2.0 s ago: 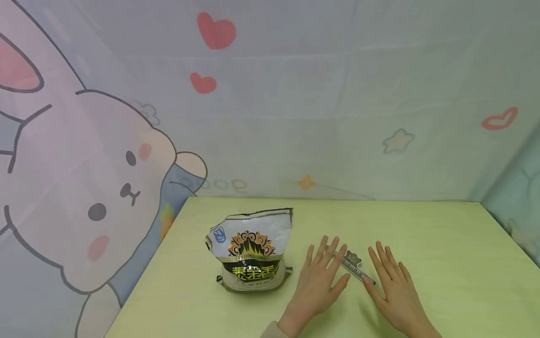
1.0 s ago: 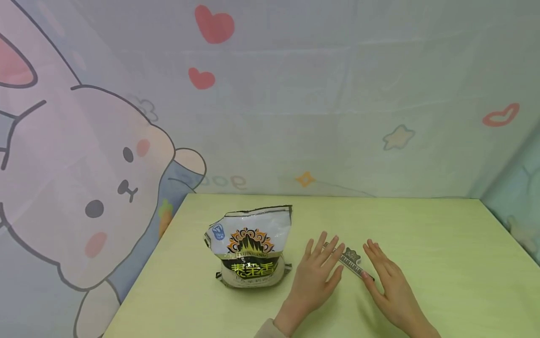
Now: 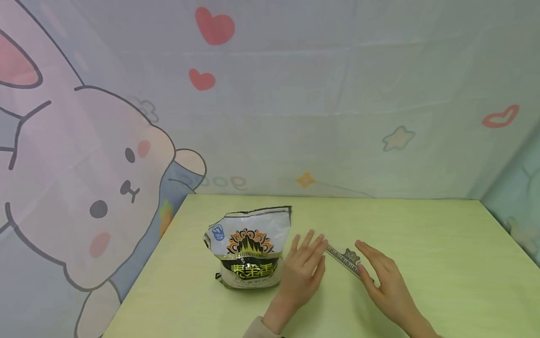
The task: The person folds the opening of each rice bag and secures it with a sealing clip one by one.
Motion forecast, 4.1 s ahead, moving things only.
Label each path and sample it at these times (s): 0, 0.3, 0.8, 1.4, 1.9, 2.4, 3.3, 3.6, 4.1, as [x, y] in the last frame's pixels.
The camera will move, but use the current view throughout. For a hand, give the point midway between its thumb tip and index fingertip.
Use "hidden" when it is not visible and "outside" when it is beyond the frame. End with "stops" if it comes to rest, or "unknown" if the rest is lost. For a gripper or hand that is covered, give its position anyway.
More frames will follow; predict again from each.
left hand: [321, 244] [312, 242] [303, 242] [295, 241] [284, 242] [272, 243] [246, 248] [238, 248] [213, 245]
right hand: [349, 250] [344, 250] [336, 249] [327, 246] [321, 245] [310, 246] [291, 241] [286, 239] [275, 234]

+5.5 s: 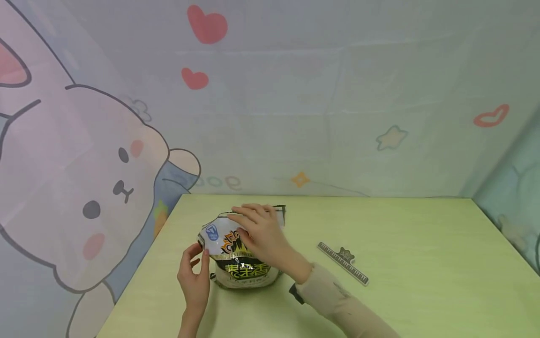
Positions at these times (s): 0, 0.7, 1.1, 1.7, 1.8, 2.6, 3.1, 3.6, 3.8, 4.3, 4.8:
right hand: [233, 219] [221, 218] [214, 221] [217, 224] [217, 224] [224, 224] [227, 227] [237, 230] [242, 232] [260, 241] [278, 251]

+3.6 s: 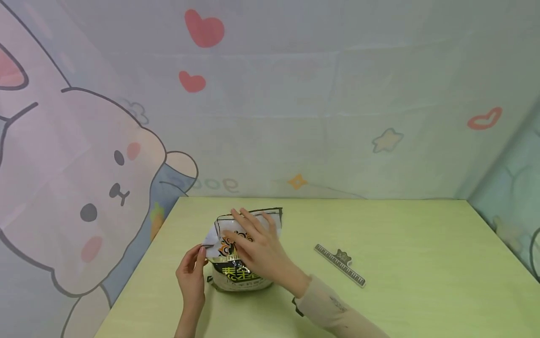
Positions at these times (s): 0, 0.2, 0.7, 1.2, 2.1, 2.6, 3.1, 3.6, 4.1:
right hand: [231, 233] [236, 236] [254, 245] [273, 254] [303, 255] [316, 258] [327, 255] [332, 254] [333, 253]

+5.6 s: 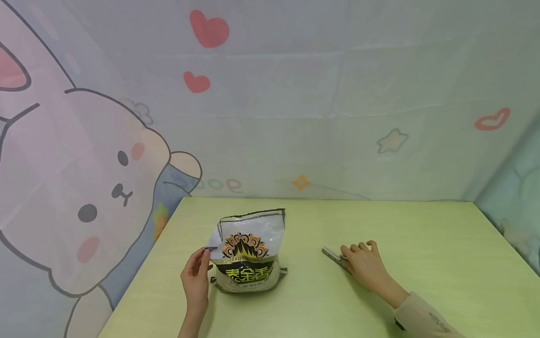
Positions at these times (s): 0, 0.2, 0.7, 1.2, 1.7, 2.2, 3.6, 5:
long gray sealing clip: [347, 264] [349, 263] [350, 258] [350, 255] [350, 251] [345, 243] [326, 221] [276, 210]
right hand: [338, 254] [340, 254] [340, 250] [341, 247] [339, 240] [337, 234] [323, 209] [274, 203]

